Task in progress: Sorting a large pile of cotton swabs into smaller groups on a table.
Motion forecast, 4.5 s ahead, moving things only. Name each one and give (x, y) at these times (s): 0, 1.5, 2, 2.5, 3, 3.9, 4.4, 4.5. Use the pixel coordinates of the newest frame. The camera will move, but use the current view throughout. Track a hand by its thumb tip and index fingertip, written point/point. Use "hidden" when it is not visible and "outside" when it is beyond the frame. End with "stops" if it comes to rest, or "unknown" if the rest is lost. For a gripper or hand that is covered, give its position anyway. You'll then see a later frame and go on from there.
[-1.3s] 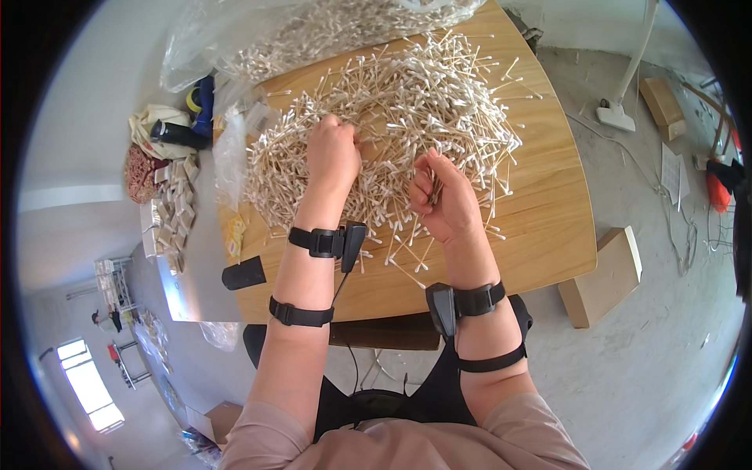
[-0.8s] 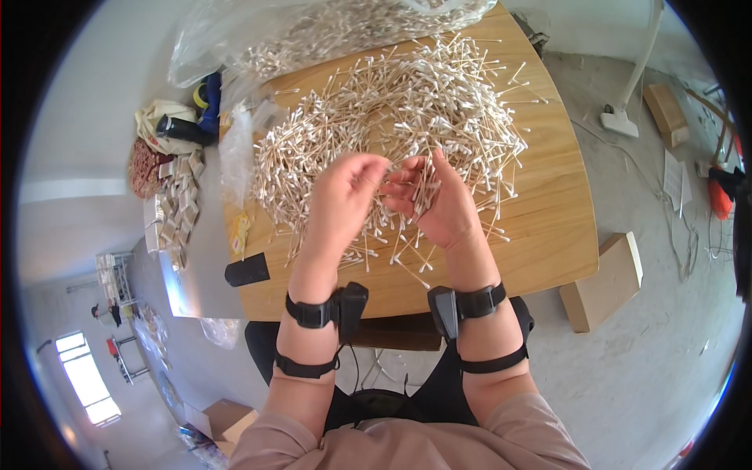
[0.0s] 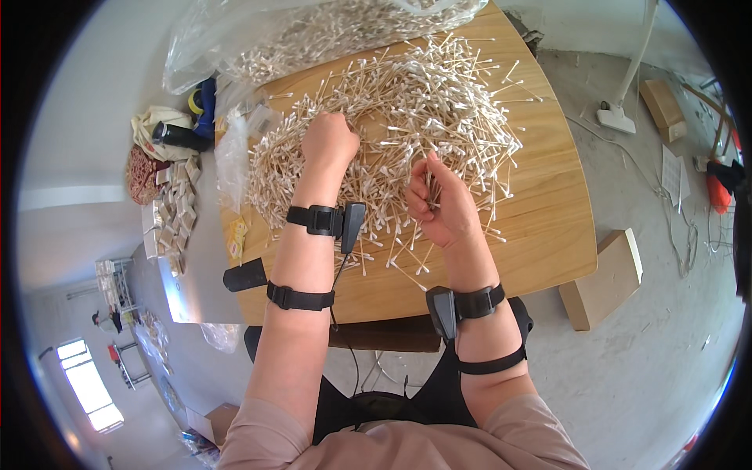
left hand: (346, 134)/(342, 130) (414, 191)/(408, 191) (412, 86)/(434, 72) (365, 163)/(392, 151) (384, 105)/(398, 96) (378, 78)/(379, 78) (425, 96)/(424, 94) (447, 85)/(446, 79)
right hand: (435, 154)/(419, 171) (449, 147)/(421, 159) stops

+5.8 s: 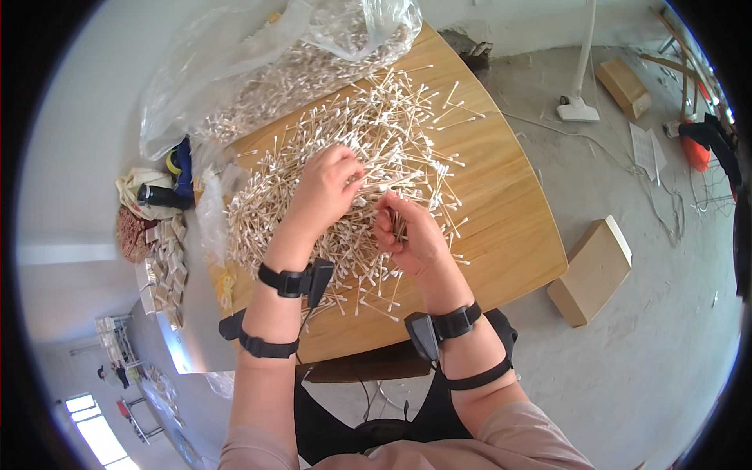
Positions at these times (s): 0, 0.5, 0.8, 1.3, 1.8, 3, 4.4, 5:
left hand: (362, 183)/(360, 173) (352, 191)/(354, 185) (357, 152)/(354, 151) (418, 133)/(415, 130) (376, 181)/(380, 179) (404, 118)/(394, 117) (343, 152)/(342, 157) (360, 129)/(370, 122)
right hand: (391, 194)/(383, 207) (390, 196)/(378, 203) (380, 202)/(371, 210) (397, 194)/(392, 200) (414, 182)/(390, 193) (409, 188)/(400, 197) (413, 181)/(386, 188) (411, 183)/(396, 198)

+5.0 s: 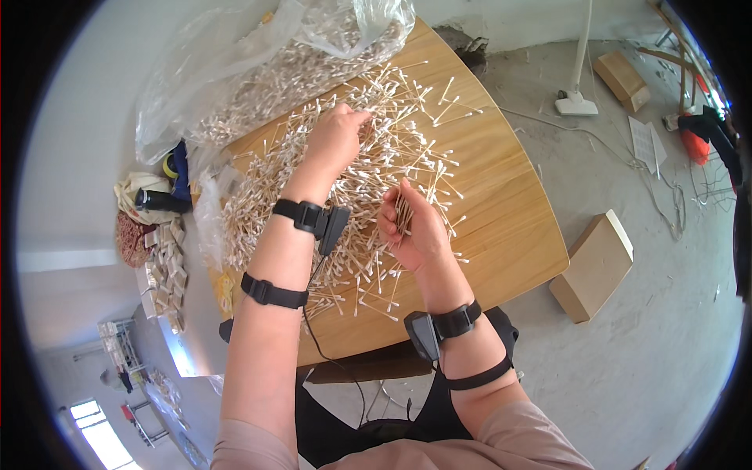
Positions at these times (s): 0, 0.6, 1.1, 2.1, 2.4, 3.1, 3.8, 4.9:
small bundle of cotton swabs: (403, 213) (406, 214) (408, 214) (371, 260) (359, 266) (331, 327) (339, 333) (455, 199)
left hand: (353, 127)/(364, 120) (348, 180)/(377, 174) (331, 182)/(341, 170) (371, 204)/(395, 204) (366, 164)/(388, 156) (351, 245)/(370, 243) (418, 216)/(409, 205) (403, 200)/(395, 200)
right hand: (407, 181)/(391, 197) (408, 183)/(395, 196) (408, 182)/(398, 197) (353, 262)/(363, 287) (341, 273)/(352, 295) (313, 335)/(334, 347) (329, 351)/(349, 357) (484, 169)/(454, 173)

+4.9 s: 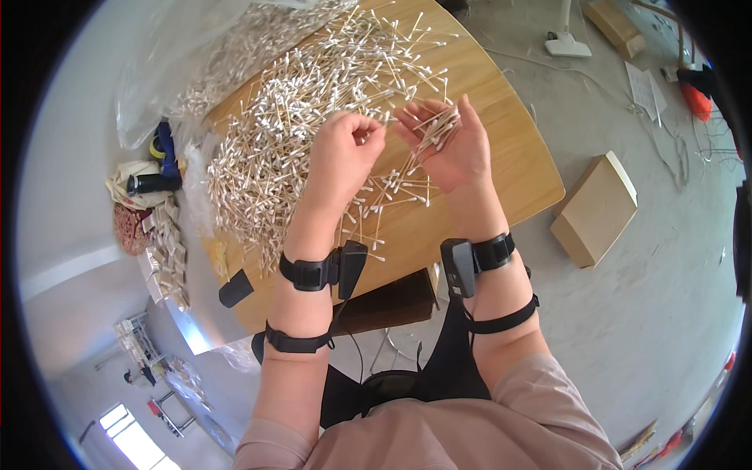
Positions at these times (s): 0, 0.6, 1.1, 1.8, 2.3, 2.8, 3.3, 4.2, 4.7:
small bundle of cotton swabs: (437, 129) (447, 131) (445, 131) (448, 128) (475, 127) (474, 128) (468, 129) (454, 130) (449, 130)
left hand: (381, 134)/(374, 135) (372, 183)/(373, 176) (326, 128)/(327, 127) (350, 129)/(356, 126) (373, 241)/(378, 238) (378, 205)/(370, 171) (362, 218)/(346, 191) (315, 131)/(309, 116) (273, 96)/(265, 82)
right hand: (465, 98)/(433, 102) (466, 99)/(446, 106) (460, 99)/(440, 108) (463, 95)/(442, 107) (490, 97)/(474, 104) (486, 98)/(473, 104) (479, 99)/(467, 105) (462, 100)/(451, 107) (456, 101)/(445, 108)

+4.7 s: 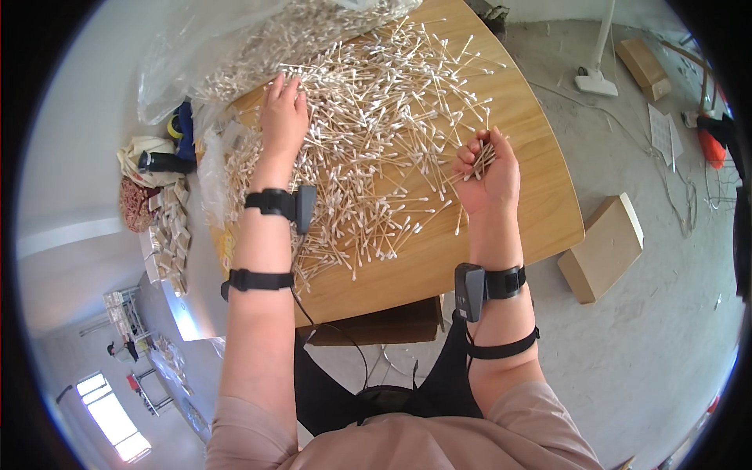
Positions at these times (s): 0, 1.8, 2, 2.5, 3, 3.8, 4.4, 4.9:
small bundle of cotton swabs: (483, 159) (475, 161) (474, 161) (472, 160) (469, 160) stops
left hand: (305, 94)/(299, 78) (332, 123)/(329, 119) (332, 118)/(330, 113) (325, 94)/(323, 91) (328, 107)/(333, 102) (375, 139)/(383, 127) (310, 80)/(306, 68) (310, 98)/(315, 78)
right hand: (494, 131)/(483, 137) (485, 131)/(475, 138) (485, 131)/(474, 138) (481, 129)/(471, 137) stops

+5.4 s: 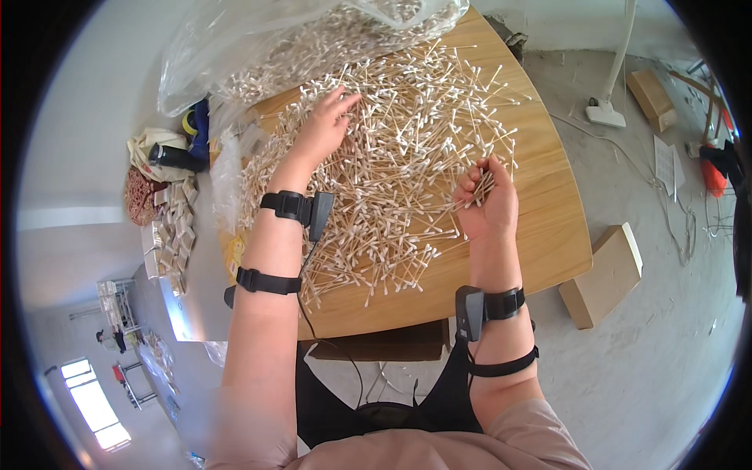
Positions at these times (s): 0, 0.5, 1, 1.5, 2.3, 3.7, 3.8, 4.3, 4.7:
small bundle of cotton swabs: (483, 186) (479, 184) (476, 184) (471, 182) (463, 182) (446, 184) stops
left hand: (344, 119)/(356, 99) (353, 141)/(363, 127) (368, 196)/(377, 179) (361, 247)/(363, 240) (387, 189)/(378, 189) (386, 200)/(381, 193) (389, 203)/(381, 194) (391, 215)/(378, 204) (362, 184)/(354, 184)
right hand: (492, 159)/(483, 165) (488, 158)/(477, 164) (485, 157)/(474, 164) (480, 153)/(468, 160) (469, 152)/(458, 160) (453, 152)/(438, 161) stops

